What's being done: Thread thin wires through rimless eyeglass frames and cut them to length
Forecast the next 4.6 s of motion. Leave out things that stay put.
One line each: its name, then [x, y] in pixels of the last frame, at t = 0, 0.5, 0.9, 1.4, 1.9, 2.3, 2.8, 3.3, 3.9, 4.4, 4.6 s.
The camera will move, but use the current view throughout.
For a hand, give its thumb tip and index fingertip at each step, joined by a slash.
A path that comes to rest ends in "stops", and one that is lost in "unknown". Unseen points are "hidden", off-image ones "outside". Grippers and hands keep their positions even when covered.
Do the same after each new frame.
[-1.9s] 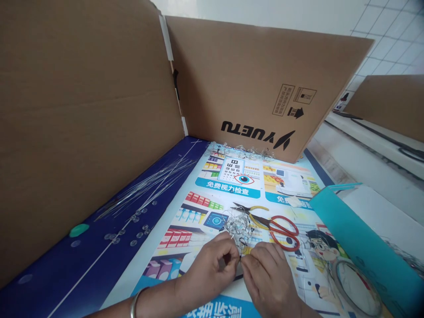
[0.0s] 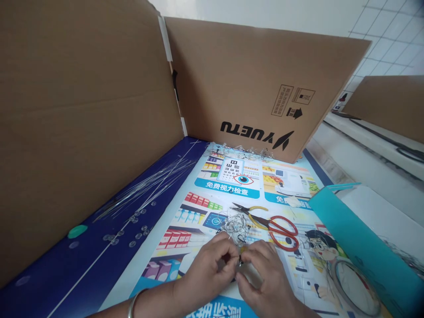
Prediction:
bundle of silver eyeglass frames: [237, 232] [236, 230] [237, 229] [235, 222] [236, 220] [237, 226] [236, 226] [235, 228] [238, 232] stops
left hand: [234, 257]/[236, 265] [232, 254]/[234, 262] [236, 258]/[242, 265] [225, 255]/[237, 255] [235, 242]/[239, 244] [236, 250]/[245, 255] [230, 248]/[236, 254] [231, 252]/[234, 259] [230, 258]/[239, 266] [232, 255]/[235, 262] [233, 255]/[234, 264]
right hand: [244, 268]/[243, 265] [253, 261]/[250, 264] [257, 260]/[256, 263] [253, 252]/[254, 258] [253, 254]/[253, 260] [248, 255]/[248, 261] [244, 260]/[247, 270] [243, 259]/[240, 252] [244, 264]/[244, 272] [250, 259]/[246, 265] [247, 263]/[242, 264]

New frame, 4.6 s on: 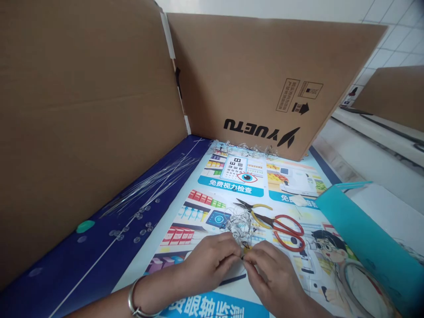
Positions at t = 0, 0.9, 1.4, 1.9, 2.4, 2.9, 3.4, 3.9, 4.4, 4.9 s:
bundle of silver eyeglass frames: [241, 230] [245, 234] [246, 235] [243, 234] [243, 234] [244, 235] [245, 233] [243, 230] [238, 218] [236, 219]
left hand: [236, 254]/[237, 263] [230, 267]/[239, 274] [231, 267]/[239, 277] [235, 260]/[237, 270] [235, 263]/[237, 272] [229, 265]/[235, 276] [227, 265]/[232, 275] [236, 261]/[241, 266] [233, 236]/[238, 243] [234, 239]/[241, 240]
right hand: [251, 263]/[246, 264] [256, 273]/[255, 281] [271, 265]/[268, 270] [255, 271]/[253, 279] [254, 271]/[249, 277] [254, 276]/[252, 284] [264, 264]/[259, 270] [267, 260]/[266, 263] [233, 303]/[236, 310] [300, 270]/[291, 272]

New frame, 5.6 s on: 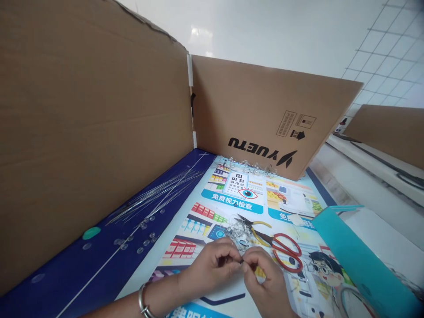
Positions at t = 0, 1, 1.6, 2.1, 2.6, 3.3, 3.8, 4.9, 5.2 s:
bundle of silver eyeglass frames: [241, 238] [241, 239] [241, 236] [239, 234] [243, 233] [245, 234] [244, 234] [242, 223] [241, 224]
left hand: [242, 264]/[241, 267] [236, 261]/[238, 266] [230, 260]/[243, 251] [228, 257]/[239, 251] [232, 248]/[241, 248] [232, 253]/[239, 246] [230, 255]/[240, 250] [233, 246]/[244, 238] [234, 246]/[244, 242]
right hand: [249, 264]/[247, 271] [242, 270]/[242, 276] [251, 254]/[250, 258] [246, 258]/[244, 262] [248, 258]/[246, 262] [248, 256]/[245, 261] [246, 254]/[243, 260] [248, 236]/[245, 246] [244, 239]/[241, 246]

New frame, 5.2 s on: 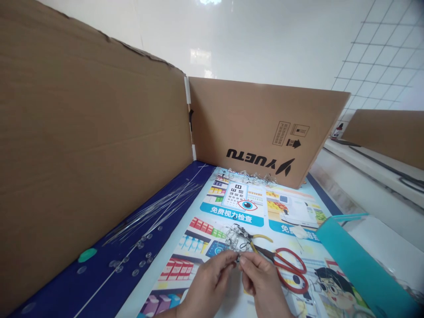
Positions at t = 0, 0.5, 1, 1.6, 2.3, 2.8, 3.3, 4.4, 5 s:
left hand: [232, 266]/[242, 260] [230, 275]/[240, 260] [232, 265]/[243, 259] [237, 262]/[249, 256] [235, 255]/[244, 257] [235, 259]/[244, 261] [236, 257]/[241, 262] [237, 259]/[235, 264] [235, 260]/[233, 264]
right hand: [242, 257]/[239, 264] [240, 258]/[238, 263] [242, 256]/[243, 264] [245, 255]/[244, 261] [245, 256]/[241, 256] [245, 258]/[241, 262] [245, 257]/[242, 265] [246, 256]/[245, 263] [249, 255]/[248, 258]

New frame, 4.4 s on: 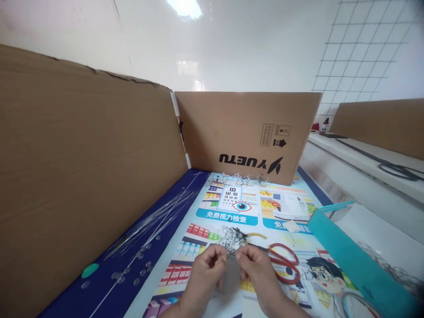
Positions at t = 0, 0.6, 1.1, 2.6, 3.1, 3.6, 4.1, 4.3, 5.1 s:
bundle of silver eyeglass frames: [233, 240] [233, 240] [231, 238] [232, 246] [227, 252] [231, 249] [239, 232] [240, 229] [236, 234]
left hand: [228, 256]/[227, 261] [226, 257]/[224, 262] [227, 252]/[226, 257] [231, 255]/[229, 241] [225, 244]/[220, 234] [233, 264]/[231, 233] [230, 226]/[239, 219] [233, 223]/[240, 216] [239, 221]/[235, 211]
right hand: [238, 253]/[237, 260] [240, 252]/[239, 254] [234, 251]/[233, 260] [242, 256]/[240, 260] [234, 272]/[231, 280] [236, 261]/[239, 267] [241, 223]/[242, 229] [245, 220]/[243, 225] [246, 226]/[244, 228]

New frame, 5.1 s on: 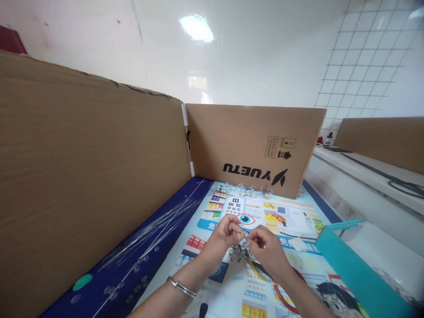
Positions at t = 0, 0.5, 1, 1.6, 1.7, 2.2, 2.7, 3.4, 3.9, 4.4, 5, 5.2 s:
bundle of silver eyeglass frames: [240, 250] [241, 248] [235, 256] [238, 260] [236, 260] [231, 259] [232, 256] [232, 255] [234, 249] [239, 248] [235, 247] [233, 248]
left hand: [244, 235]/[239, 225] [236, 225]/[230, 216] [244, 236]/[239, 226] [243, 235]/[238, 229] [239, 229]/[233, 225] [231, 224]/[223, 222] [231, 226]/[223, 224] [236, 240]/[234, 236] [232, 252]/[237, 242] [231, 249]/[237, 242] [226, 240]/[234, 241] [227, 240]/[233, 240]
right hand: [250, 242]/[249, 243] [251, 241]/[251, 246] [245, 245]/[242, 241] [244, 244]/[243, 249] [243, 246]/[243, 249] [240, 248]/[238, 249] [240, 248]/[237, 248] [241, 252]/[238, 246] [242, 250]/[241, 239] [245, 250]/[242, 241] [246, 249]/[239, 236] [246, 249]/[238, 236]

